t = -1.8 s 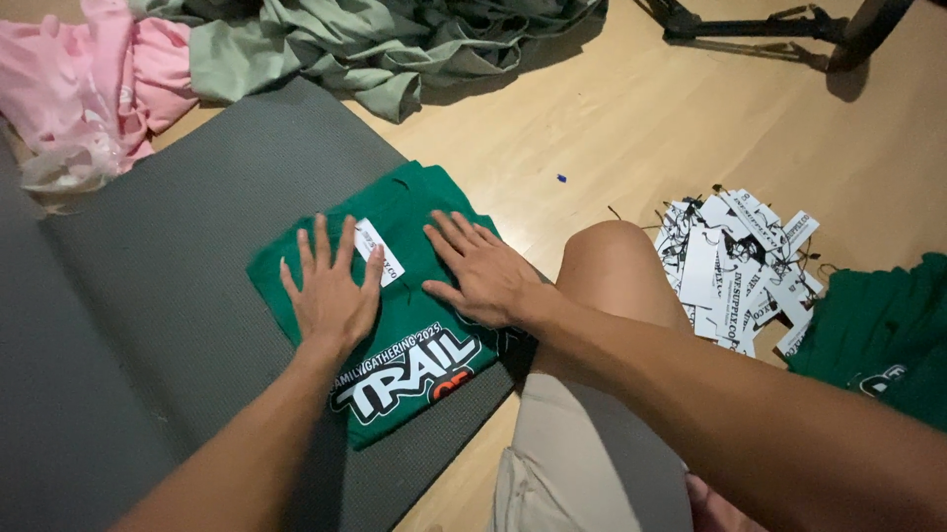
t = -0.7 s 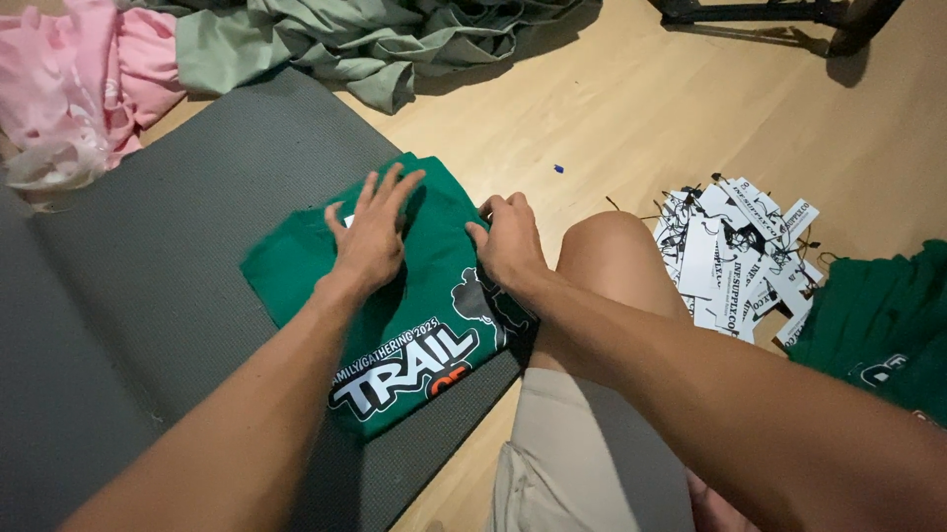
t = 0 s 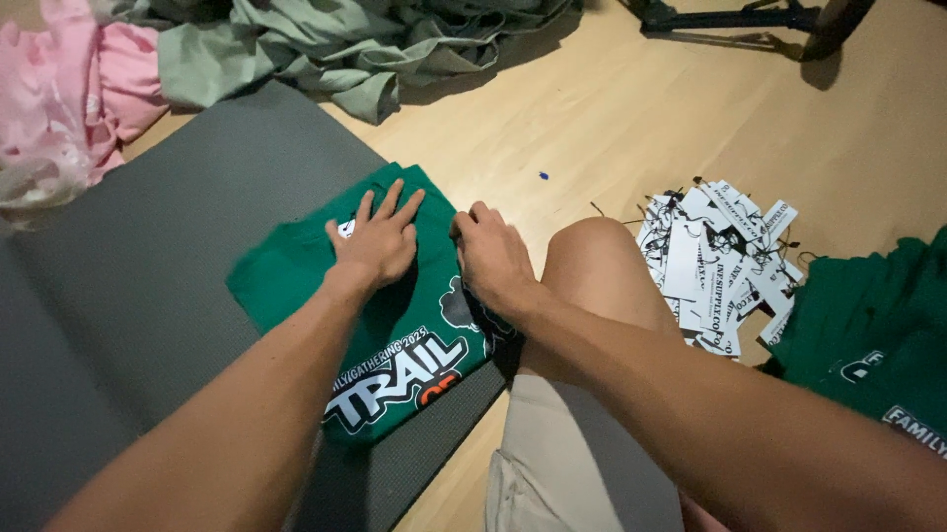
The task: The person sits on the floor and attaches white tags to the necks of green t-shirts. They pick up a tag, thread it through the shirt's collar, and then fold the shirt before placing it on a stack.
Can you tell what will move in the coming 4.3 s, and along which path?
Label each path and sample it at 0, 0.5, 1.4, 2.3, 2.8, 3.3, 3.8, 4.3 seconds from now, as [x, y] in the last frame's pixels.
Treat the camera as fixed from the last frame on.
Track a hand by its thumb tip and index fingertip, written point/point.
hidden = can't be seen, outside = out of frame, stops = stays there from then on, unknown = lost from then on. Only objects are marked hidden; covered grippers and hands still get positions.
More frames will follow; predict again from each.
green printed t-shirt: [873, 340] [873, 340] [873, 340] [873, 340] outside outside outside outside
left hand: [409, 229]/[421, 194] [495, 157]/[491, 188] [703, 287]/[703, 275] outside outside outside outside outside
right hand: [462, 238]/[454, 232] [499, 208]/[501, 207] [702, 323]/[700, 304] outside outside outside outside outside

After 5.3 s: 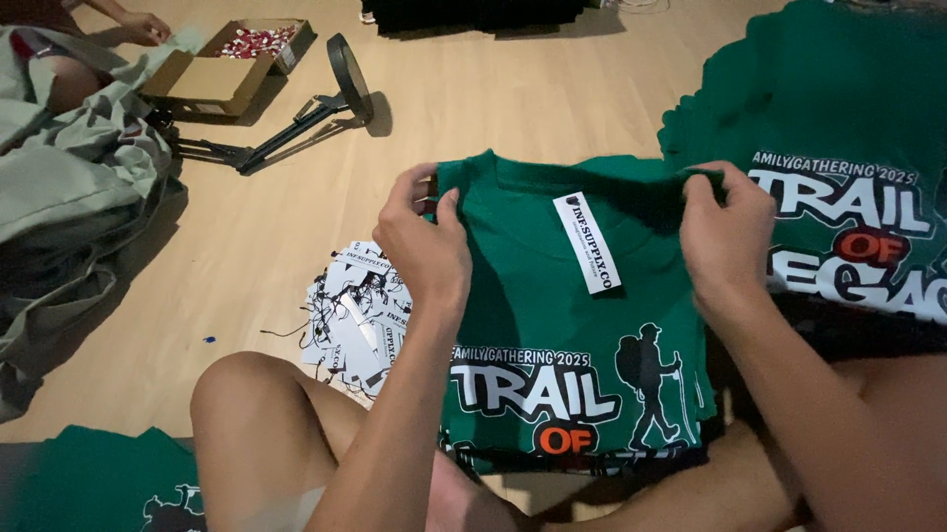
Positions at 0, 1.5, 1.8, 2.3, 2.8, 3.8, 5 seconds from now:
green printed t-shirt: [570, 307] [572, 289] [570, 283] [573, 276] [574, 244] [575, 249] [125, 410]
white hang tag: [587, 242] [581, 231] [581, 224] [589, 216] [593, 195] [591, 193] [164, 328]
left hand: [451, 195]/[432, 165] [443, 151]/[444, 161] [449, 140]/[451, 140] [484, 183]/[489, 183] [472, 148]/[469, 116] [485, 170]/[492, 143] outside
right hand: [698, 179]/[683, 180] [664, 157]/[662, 128] [670, 149]/[670, 110] [668, 142]/[688, 106] [672, 173]/[668, 151] [672, 175]/[680, 125] [176, 300]/[169, 269]

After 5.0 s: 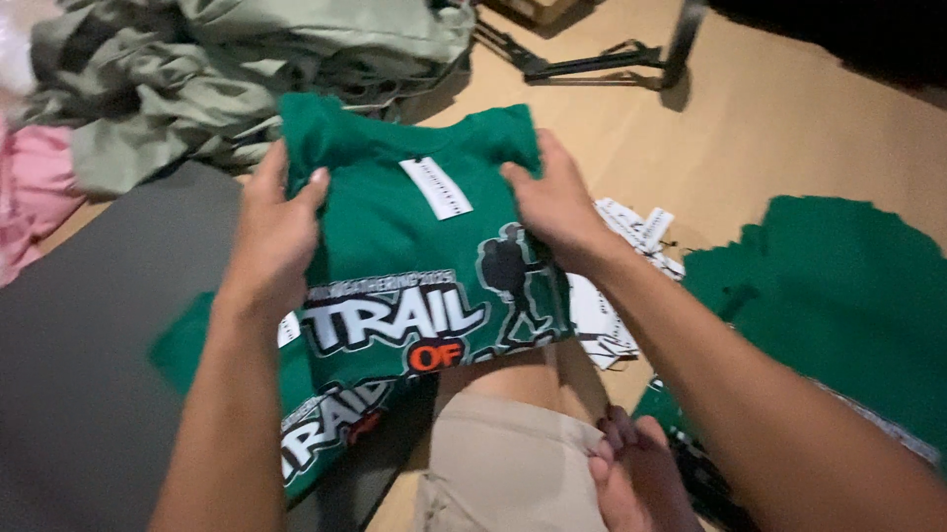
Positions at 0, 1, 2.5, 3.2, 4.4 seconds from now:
green printed t-shirt: [422, 244] [276, 385] [295, 354] [292, 355] [302, 341]
white hang tag: [436, 188] [263, 347] [287, 305] [282, 310] [278, 312]
left hand: [332, 169]/[323, 122] [184, 386]/[159, 381] [198, 351]/[175, 365] [176, 370]/[143, 376] [541, 219]/[551, 211]
right hand: [502, 175]/[505, 145] [316, 310]/[325, 264] [375, 291]/[392, 270] [383, 303]/[387, 278] [570, 249]/[580, 248]

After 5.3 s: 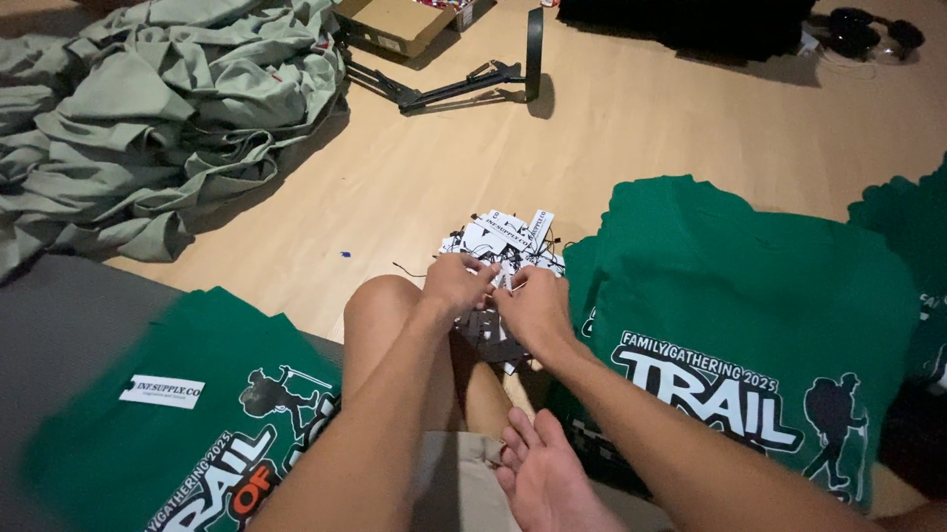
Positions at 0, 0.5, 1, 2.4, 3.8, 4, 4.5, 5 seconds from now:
white hang tag: hidden hidden [510, 287] [513, 301] [906, 352] [928, 390] stops
left hand: [498, 271]/[489, 274] [492, 269]/[495, 263] [474, 248]/[481, 248] [504, 270]/[509, 256] [740, 232]/[741, 207] [763, 242]/[763, 215] [800, 256]/[808, 216] [762, 233]/[774, 197]
right hand: [503, 292]/[511, 290] [498, 290]/[508, 292] [514, 292]/[518, 262] [511, 282]/[511, 271] [867, 307]/[877, 297] [895, 287]/[934, 262] [862, 226]/[827, 219] [789, 242]/[786, 235]

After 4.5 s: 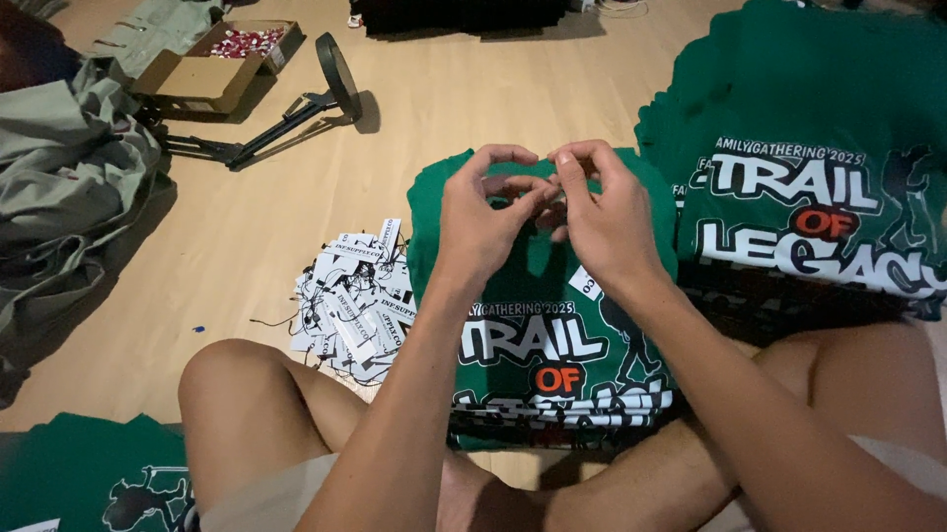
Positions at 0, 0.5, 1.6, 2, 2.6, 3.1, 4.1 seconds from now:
left hand: [550, 191]/[540, 156] [529, 180]/[522, 146] [525, 183]/[530, 176] stops
right hand: [567, 152]/[552, 153] [540, 182]/[539, 176] [549, 179]/[550, 175] [545, 177]/[548, 173] [545, 179]/[546, 178] [542, 181]/[544, 179] [541, 171]/[539, 177]

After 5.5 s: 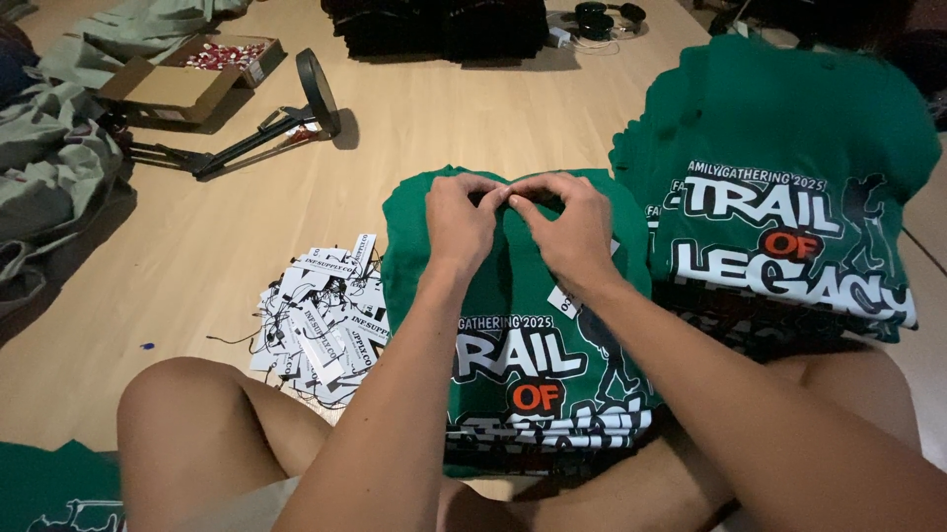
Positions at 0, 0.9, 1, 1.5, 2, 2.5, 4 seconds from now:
white hang tag: [568, 297] [567, 295] [568, 296] [570, 294] [577, 279] [579, 279] [597, 262]
right hand: [512, 194]/[512, 190] [516, 195]/[514, 193] [518, 197]/[517, 195] [512, 201]/[515, 198] [510, 202]/[506, 193] [508, 204]/[511, 195] [537, 168]/[529, 154]

